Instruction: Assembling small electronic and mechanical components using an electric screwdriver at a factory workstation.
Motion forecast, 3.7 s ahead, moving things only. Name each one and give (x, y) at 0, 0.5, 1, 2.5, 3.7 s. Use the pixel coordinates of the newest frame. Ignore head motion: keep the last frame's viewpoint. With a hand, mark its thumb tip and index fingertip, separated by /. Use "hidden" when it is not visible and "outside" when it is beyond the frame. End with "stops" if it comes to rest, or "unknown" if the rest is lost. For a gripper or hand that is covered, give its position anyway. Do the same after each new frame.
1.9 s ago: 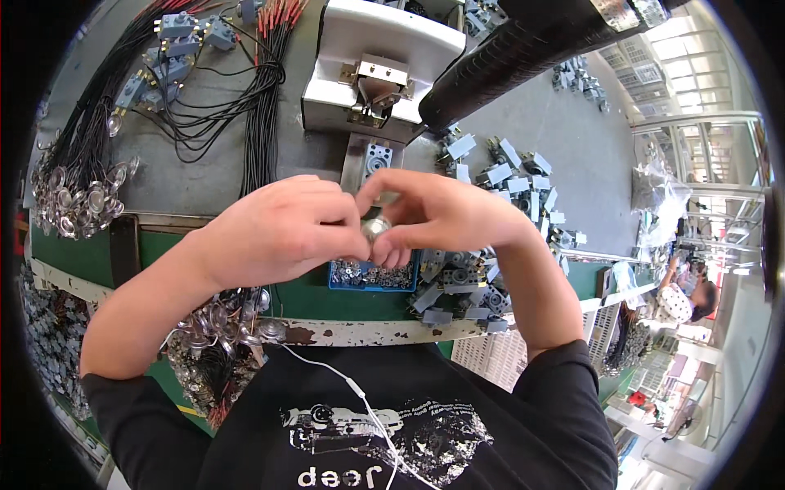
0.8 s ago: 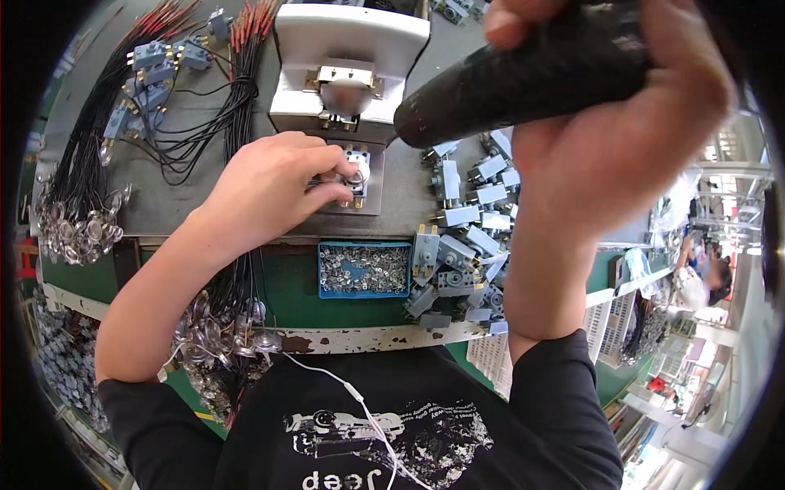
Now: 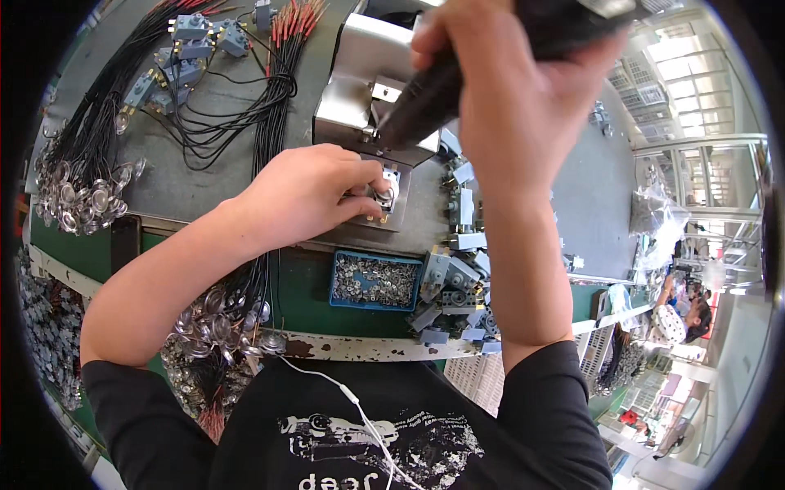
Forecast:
black electric screwdriver: (503, 43) (532, 83) (501, 87) (523, 41) (581, 151)
left hand: (372, 210)/(370, 189) (370, 211)/(372, 188) (369, 207)/(372, 180) (363, 296)/(369, 289) (377, 209)/(377, 180)
right hand: outside (482, 37)/(600, 27) (437, 42)/(549, 1) outside (451, 108)/(498, 68)

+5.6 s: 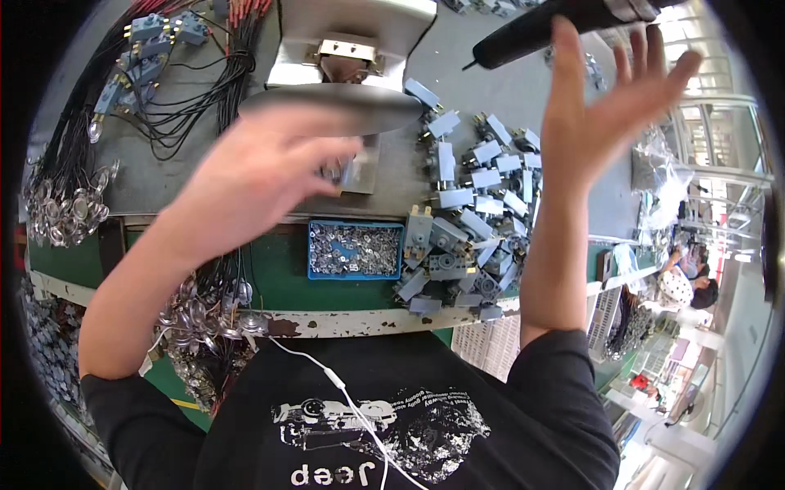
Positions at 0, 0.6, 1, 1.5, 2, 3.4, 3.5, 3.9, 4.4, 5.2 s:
black electric screwdriver: (577, 15) (516, 10) stops
blue-grey thermostat housing: hidden (385, 124) (339, 136) (343, 152) (352, 143) stops
metal sensor disc with black lead: hidden (250, 320) (358, 321) (346, 326) hidden (413, 132) (412, 151) (400, 182) (397, 186) (360, 160)
left hand: (315, 168)/(345, 134) (248, 262)/(256, 256) (297, 258)/(301, 239) (298, 263)/(303, 249) (324, 202)/(322, 187) (327, 194)/(339, 178) (327, 182)/(337, 169) (304, 172)/(341, 164) (317, 184)/(351, 182) (329, 185)/(332, 163)
right hand: (568, 30)/(647, 26) (390, 111)/(381, 60) (347, 158)/(343, 122) (356, 185)/(352, 151) (401, 207)/(370, 185) (420, 143)/(390, 113) (433, 142)/(392, 120) (395, 217)/(388, 149) (392, 198)/(373, 156) (385, 183)/(383, 110)

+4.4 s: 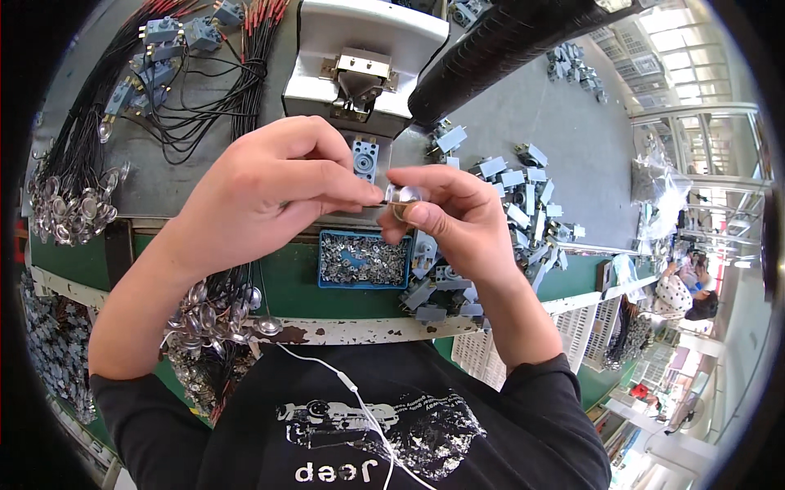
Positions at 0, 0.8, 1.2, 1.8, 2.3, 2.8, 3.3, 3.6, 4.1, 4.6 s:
black electric screwdriver: (521, 34) (521, 34) (521, 34) (507, 16) outside (504, 34) (466, 30) (471, 32) (411, 74) (551, 83)
metal sensor disc with black lead: (404, 198) (369, 170) (365, 164) (362, 163) (360, 164) (364, 166) (362, 168) (361, 167) (359, 169) (365, 163)
left hand: (331, 195)/(364, 194) (341, 196)/(344, 176) (344, 177)/(346, 162) (348, 182)/(345, 163) (354, 190)/(348, 169) (353, 185)/(350, 163) (352, 184)/(349, 164) (350, 182)/(348, 165) (345, 184)/(349, 162) (346, 279)/(347, 276)
right hand: (402, 210)/(383, 170) (393, 195)/(393, 126) (597, 58)/(671, 44) outside outside outside (360, 8)/outside (349, 22)/(370, 4) (395, 27)/outside (575, 61)/(613, 34)

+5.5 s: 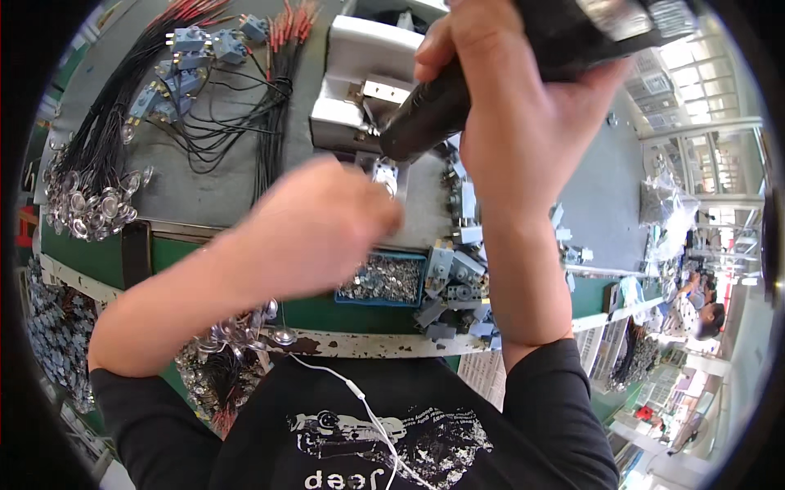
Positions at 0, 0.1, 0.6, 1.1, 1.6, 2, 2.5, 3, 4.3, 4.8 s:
black electric screwdriver: (527, 51) (526, 66) (545, 109) (501, 94) (517, 97) (520, 91) (511, 55) stops
blue-grey thermostat housing: (385, 178) (379, 189) (375, 197) (372, 197) (377, 198) (381, 198) (211, 14) hidden hidden hidden
blue-grey thermostat housing: hidden hidden hidden hidden hidden hidden hidden (470, 161) (377, 186) (377, 186)
metal sensor disc with black lead: (385, 181) (379, 189) (375, 191) (372, 188) (374, 194) (380, 195) hidden hidden hidden hidden
metal sensor disc with black lead: hidden hidden hidden hidden hidden hidden (286, 330) (286, 330) (434, 207) (397, 192)
left hand: (369, 252)/(371, 248) (361, 199)/(362, 191) (369, 204)/(368, 179) (369, 205)/(373, 167) (371, 206)/(374, 174) (369, 212)/(378, 182) (218, 75)/(217, 32) (262, 232)/(267, 227) (347, 199)/(365, 184) (330, 186)/(347, 171)
right hand: outside (462, 4)/outside (439, 68)/(485, 40) (401, 78)/(429, 50) (355, 104)/(362, 85) (457, 44)/(446, 45) (579, 146)/(589, 124) (492, 167)/(473, 109) (409, 220)/(426, 184) (405, 187)/(385, 162)

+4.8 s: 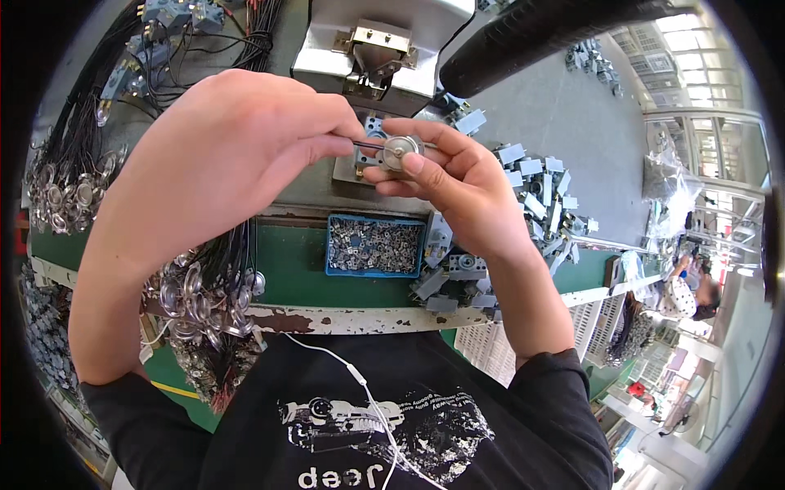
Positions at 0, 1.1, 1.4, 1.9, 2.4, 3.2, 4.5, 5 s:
black electric screwdriver: (552, 24) (552, 24) (552, 24) (552, 24) outside (569, 9) (591, 39) hidden
metal sensor disc with black lead: (400, 152) (407, 193) (373, 214) (378, 146) stops
left hand: (320, 146)/(340, 128) (340, 193)/(362, 189) (335, 241)/(347, 234) (350, 167)/(362, 140) (361, 166)/(355, 146) (366, 165)/(363, 140) (372, 168)/(362, 139) (376, 156)/(363, 138)
right hand: (408, 147)/(384, 120) (407, 201)/(385, 169) (370, 220)/(360, 197) unknown

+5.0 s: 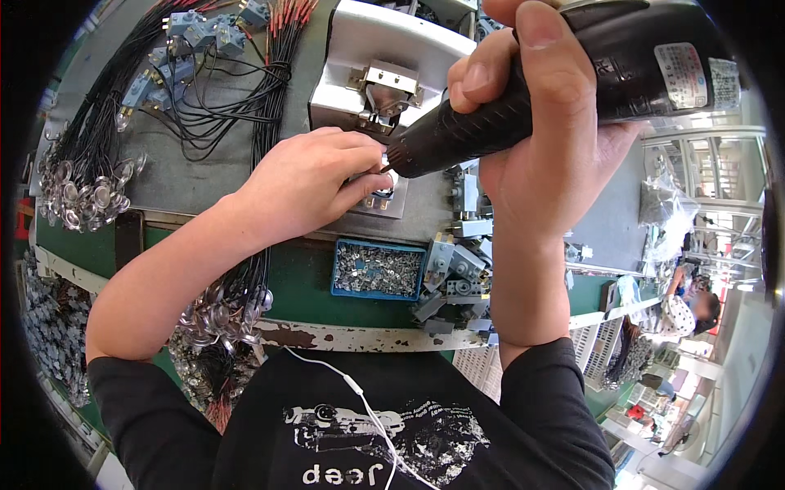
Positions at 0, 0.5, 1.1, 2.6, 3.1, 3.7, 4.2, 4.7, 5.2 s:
black electric screwdriver: hidden hidden (530, 57) (497, 3) (571, 62) (590, 133) (560, 131) (535, 97) (572, 115)
left hand: (383, 185)/(371, 168) (371, 198)/(371, 172) (375, 195)/(376, 163) (359, 290)/(367, 282) (361, 202)/(369, 196) (377, 197)/(373, 176) (374, 196)/(377, 169) (379, 198)/(382, 160) (376, 207)/(394, 173)

